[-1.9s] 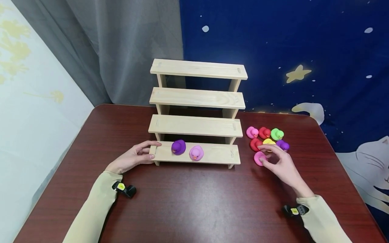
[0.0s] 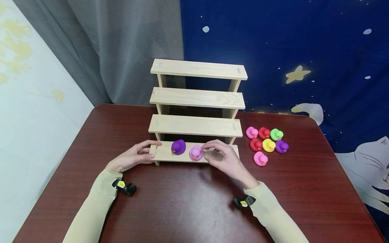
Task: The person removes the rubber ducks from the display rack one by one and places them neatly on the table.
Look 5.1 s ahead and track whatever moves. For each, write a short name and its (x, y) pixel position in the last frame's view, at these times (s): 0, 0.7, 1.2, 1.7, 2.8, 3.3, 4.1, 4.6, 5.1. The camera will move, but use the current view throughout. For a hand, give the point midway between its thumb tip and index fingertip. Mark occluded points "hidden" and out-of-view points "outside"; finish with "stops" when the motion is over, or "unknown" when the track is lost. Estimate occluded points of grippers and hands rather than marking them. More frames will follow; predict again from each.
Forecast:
light pink rubber duck: (196, 153) (196, 153) (197, 154) (203, 154) (224, 155) (237, 155) (260, 154) (271, 154) (276, 157)
right hand: (200, 154) (191, 154) (193, 154) (200, 153) (223, 156) (236, 157) (260, 156) (272, 156) (276, 158)

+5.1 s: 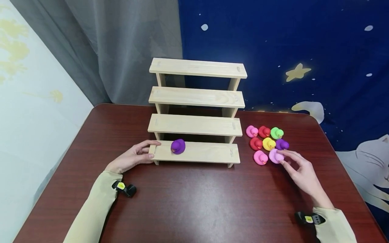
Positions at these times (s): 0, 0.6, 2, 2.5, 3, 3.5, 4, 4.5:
right hand: (276, 157) (274, 158) (247, 148) (227, 146) (209, 150) (191, 151) (178, 148) (172, 148)

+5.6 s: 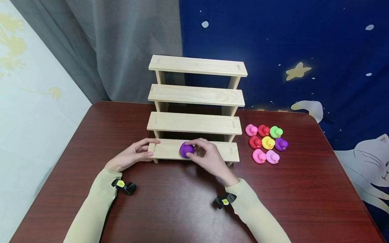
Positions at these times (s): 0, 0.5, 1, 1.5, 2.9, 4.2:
purple rubber duck: (187, 150) (197, 150) (213, 150) (226, 151) (265, 152) (287, 155)
right hand: (182, 150) (194, 151) (211, 150) (224, 151) (265, 152) (287, 154)

